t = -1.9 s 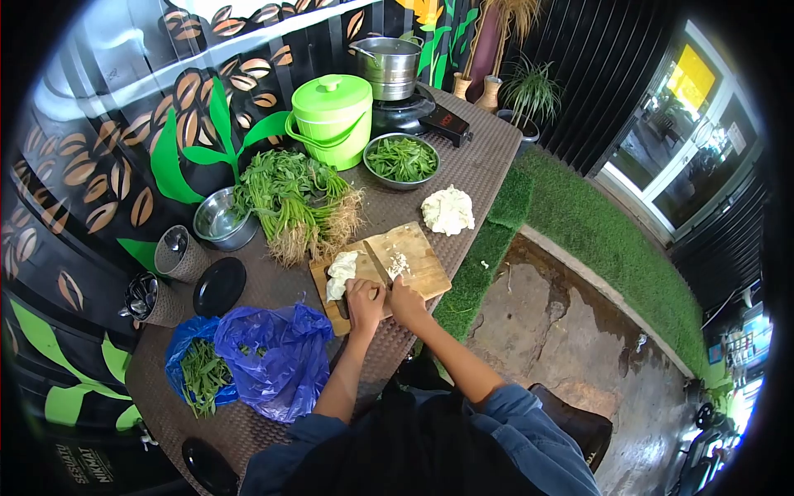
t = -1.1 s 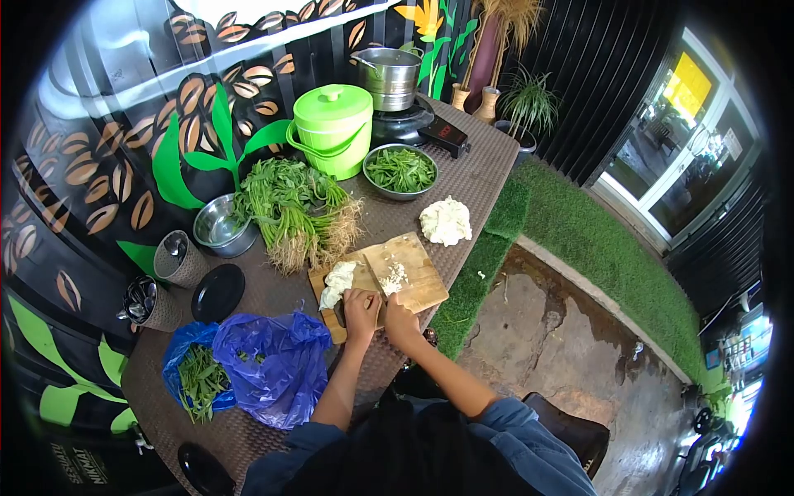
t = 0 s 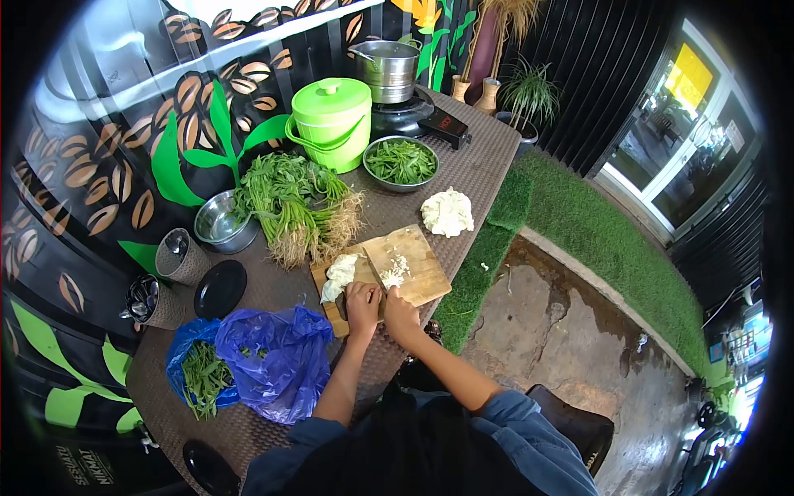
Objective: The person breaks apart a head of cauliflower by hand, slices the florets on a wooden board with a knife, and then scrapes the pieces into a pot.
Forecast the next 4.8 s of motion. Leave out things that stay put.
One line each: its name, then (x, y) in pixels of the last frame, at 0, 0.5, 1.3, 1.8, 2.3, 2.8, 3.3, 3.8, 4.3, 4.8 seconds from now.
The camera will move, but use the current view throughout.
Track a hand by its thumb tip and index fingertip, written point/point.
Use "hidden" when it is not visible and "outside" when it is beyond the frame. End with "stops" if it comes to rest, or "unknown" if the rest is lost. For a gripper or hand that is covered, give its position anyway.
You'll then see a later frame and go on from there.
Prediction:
kitchen knife with black handle: (376, 273) (389, 270) (420, 257) (418, 264) (404, 267) (403, 264) (402, 265) (399, 266) (399, 261) (398, 259)
left hand: (378, 285)/(376, 286) (382, 283)/(381, 279) (392, 282)/(382, 266) (379, 280)/(377, 264) (390, 285)/(382, 272) (393, 278)/(394, 273) stops
right hand: (389, 304)/(396, 292) (401, 292)/(408, 287) (430, 276)/(438, 273) (427, 284)/(436, 280) (409, 291)/(420, 291) (410, 286)/(421, 285) (409, 286)/(419, 286) (405, 290)/(416, 288) (404, 285)/(416, 283) (405, 283)/(415, 282)

